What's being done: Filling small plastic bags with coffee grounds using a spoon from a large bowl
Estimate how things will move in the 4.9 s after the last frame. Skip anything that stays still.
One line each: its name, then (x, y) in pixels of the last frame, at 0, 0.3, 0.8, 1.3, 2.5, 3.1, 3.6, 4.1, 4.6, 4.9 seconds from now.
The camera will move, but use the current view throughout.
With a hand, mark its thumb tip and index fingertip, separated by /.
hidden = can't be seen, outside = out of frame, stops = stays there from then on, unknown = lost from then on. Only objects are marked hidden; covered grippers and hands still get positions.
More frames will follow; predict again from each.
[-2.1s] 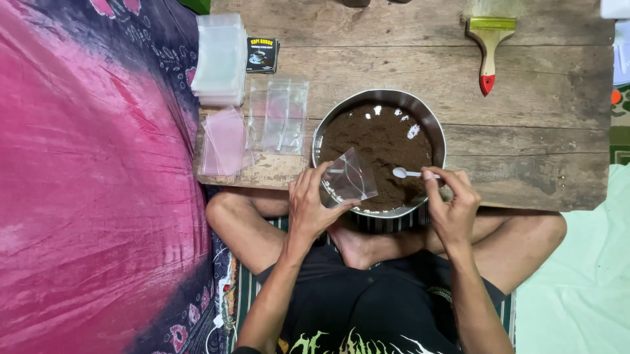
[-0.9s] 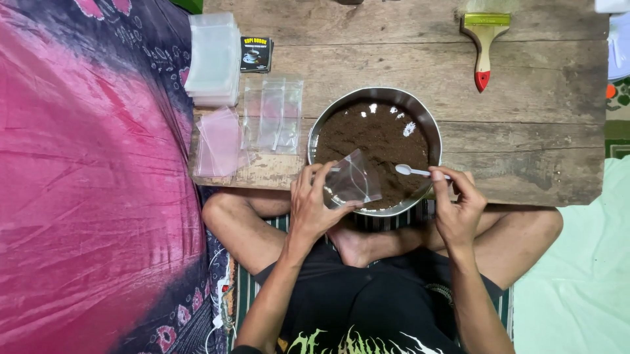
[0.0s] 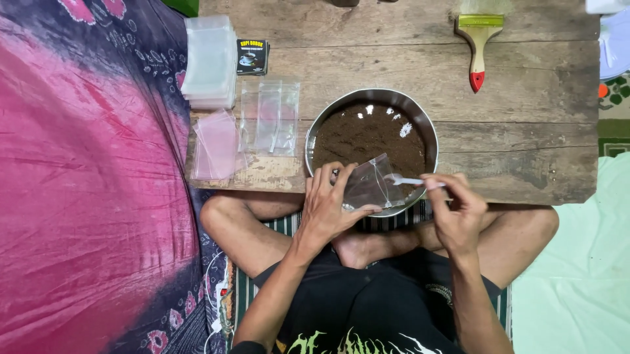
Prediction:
clear plastic zip bag: (369, 185) (363, 181) (334, 177) (364, 182) (363, 182) (337, 174) (335, 178) (367, 185) (321, 184) (334, 182)
small white plastic spoon: (411, 181) (423, 172) (397, 174) (393, 183) (424, 174) (401, 176) (406, 175) (399, 187) (383, 181) (406, 174)
left hand: (377, 212)/(356, 164) (371, 208)/(347, 162) (350, 202)/(317, 161) (373, 207)/(350, 162) (374, 207)/(348, 162) (352, 201)/(318, 160) (350, 202)/(314, 162) (378, 211)/(352, 166) (337, 203)/(303, 170) (349, 204)/(315, 166)
right hand: (426, 181)/(423, 177) (446, 172)/(440, 169) (412, 176)/(409, 172) (409, 184)/(405, 180) (445, 175)/(440, 170) (417, 178)/(413, 173) (421, 176)/(417, 171) (418, 190)/(415, 186) (394, 182)/(390, 178) (423, 175)/(418, 170)

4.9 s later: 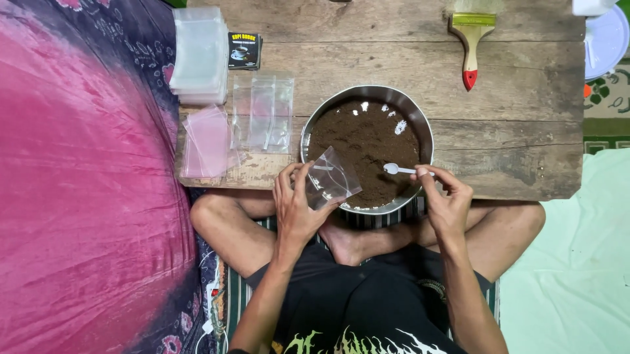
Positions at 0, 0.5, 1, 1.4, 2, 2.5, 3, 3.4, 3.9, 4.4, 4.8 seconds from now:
clear plastic zip bag: (332, 178) (365, 179) (320, 177) (342, 176) (343, 178) (335, 179) (361, 184) (323, 179) (347, 181) (352, 181) (323, 181)
small white plastic spoon: (404, 170) (396, 182) (382, 173) (409, 169) (405, 168) (406, 169) (388, 180) (382, 178) (423, 168) (417, 171) (394, 175)
left hand: (347, 200)/(313, 162) (375, 204)/(348, 159) (337, 196)/(302, 161) (357, 199)/(325, 157) (358, 200)/(325, 160) (349, 202)/(317, 163) (372, 207)/(348, 163) (341, 198)/(306, 163) (359, 206)/(330, 163) (364, 204)/(335, 162) (340, 201)/(305, 165)
right hand: (421, 172)/(416, 167) (414, 186)/(409, 180) (393, 175)/(389, 170) (423, 170)/(422, 161) (421, 171)/(419, 163) (420, 170)/(418, 163) (405, 185)/(402, 178) (396, 181)/(394, 176) (442, 166)/(442, 160) (437, 169)/(435, 163) (408, 176)/(407, 170)

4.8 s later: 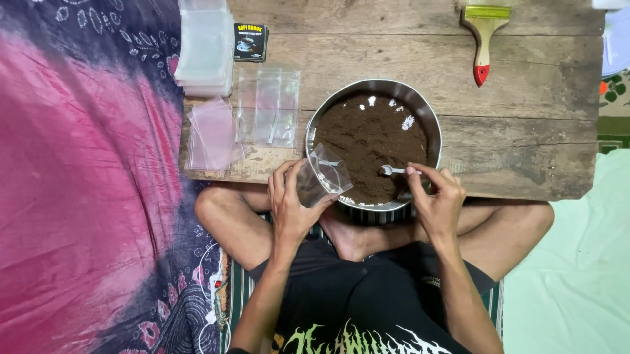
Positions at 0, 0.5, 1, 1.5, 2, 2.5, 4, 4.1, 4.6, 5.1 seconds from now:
clear plastic zip bag: (324, 176) (366, 180) (334, 176) (343, 178) (356, 180) (322, 179) (330, 181) (339, 179) (333, 178) (357, 182)
small white plastic spoon: (397, 170) (396, 181) (392, 167) (412, 167) (402, 175) (391, 169) (401, 168) (410, 167) (393, 168) (408, 174)
left hand: (341, 197)/(306, 160) (378, 204)/(355, 158) (349, 197)/(317, 157) (357, 202)/(325, 157) (368, 204)/(341, 156) (340, 200)/(305, 160) (348, 202)/(315, 159) (355, 202)/(324, 157) (349, 199)/(315, 158) (368, 206)/(341, 160)
right hand: (411, 171)/(410, 166) (411, 185)/(412, 176) (406, 170)/(406, 163) (429, 167)/(429, 160) (425, 176)/(425, 170) (406, 170)/(405, 163) (419, 169)/(419, 162) (428, 169)/(428, 160) (407, 169)/(407, 162) (427, 173)/(428, 167)

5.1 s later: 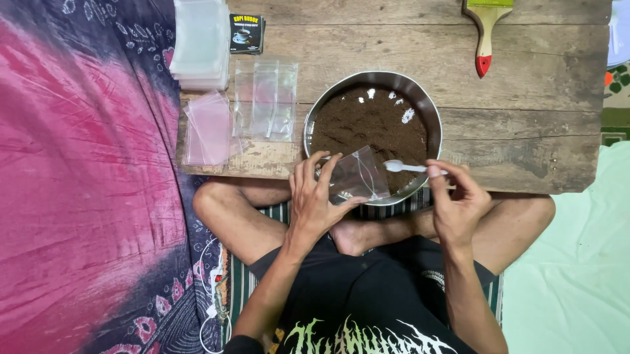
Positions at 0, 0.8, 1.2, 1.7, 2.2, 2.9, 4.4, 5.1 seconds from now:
clear plastic zip bag: (357, 177) (315, 175) (351, 179) (328, 175) (336, 179) (343, 178) (325, 174) (366, 181)
small white plastic spoon: (408, 168) (380, 169) (416, 167) (403, 166) (411, 169) (415, 164) (391, 175) (389, 183)
left hand: (368, 201)/(341, 154) (334, 194)/(297, 159) (362, 203)/(336, 155) (345, 196)/(311, 155) (350, 202)/(320, 158) (357, 203)/(329, 157) (343, 193)/(308, 154) (377, 207)/(353, 158)
right hand: (428, 168)/(429, 161) (394, 169)/(393, 163) (434, 166)/(436, 160) (419, 167)/(420, 159) (427, 167)/(427, 159) (434, 167)/(435, 159) (404, 175)/(403, 170) (406, 188)/(406, 182)

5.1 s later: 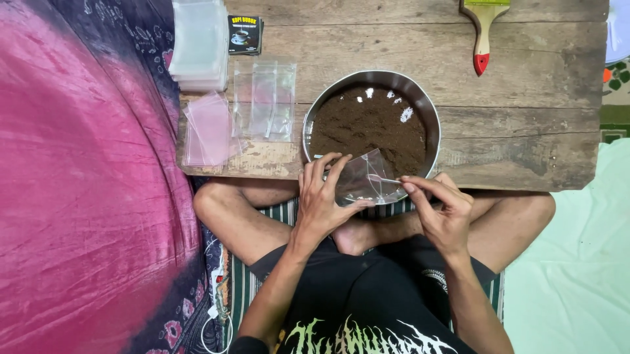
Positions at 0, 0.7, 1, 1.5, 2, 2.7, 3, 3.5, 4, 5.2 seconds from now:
clear plastic zip bag: (364, 179) (323, 173) (349, 176) (345, 176) (327, 172) (350, 176) (325, 173) (350, 177) (345, 175) (357, 178)
small white plastic spoon: (387, 180) (391, 167) (422, 164) (413, 163) (393, 166) (402, 168) (386, 165) (418, 164) (407, 163) (413, 169)
left hand: (375, 205)/(351, 156) (341, 192)/(305, 155) (362, 199)/(332, 154) (358, 198)/(331, 155) (342, 191)/(308, 152) (363, 200)/(335, 155) (342, 193)/(310, 154) (362, 200)/(335, 155) (358, 197)/(331, 152) (367, 202)/(342, 154)
right hand: (405, 185)/(405, 179) (408, 167)/(406, 160) (441, 161)/(442, 156) (433, 165)/(432, 159) (410, 166)/(409, 160) (424, 169)/(424, 164) (396, 166)/(395, 161) (438, 164)/(438, 157) (428, 164)/(428, 157) (434, 172)/(436, 165)

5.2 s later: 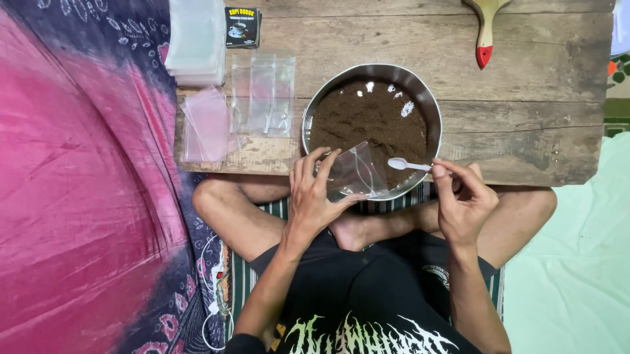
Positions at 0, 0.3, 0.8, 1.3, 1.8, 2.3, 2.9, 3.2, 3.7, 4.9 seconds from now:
clear plastic zip bag: (356, 174) (316, 171) (345, 173) (346, 172) (316, 171) (365, 179) (325, 173) (339, 173) (357, 177) (353, 176)
small white plastic spoon: (412, 165) (382, 164) (418, 159) (407, 163) (395, 163) (382, 181) (380, 171) (413, 161) (393, 176) (391, 172)
left hand: (366, 198)/(341, 150) (336, 186)/(298, 152) (358, 198)/(330, 150) (360, 197)/(332, 150) (336, 188)/(299, 152) (377, 207)/(354, 156) (343, 194)/(310, 154) (354, 194)/(322, 152) (369, 201)/(344, 155) (363, 201)/(339, 154)
right hand: (434, 168)/(436, 161) (396, 164)/(395, 159) (436, 158)/(437, 151) (428, 165)/(429, 160) (410, 162)/(410, 156) (398, 187)/(397, 180) (395, 170)/(394, 166) (432, 160)/(433, 152) (415, 178)/(415, 171) (413, 174)/(414, 166)

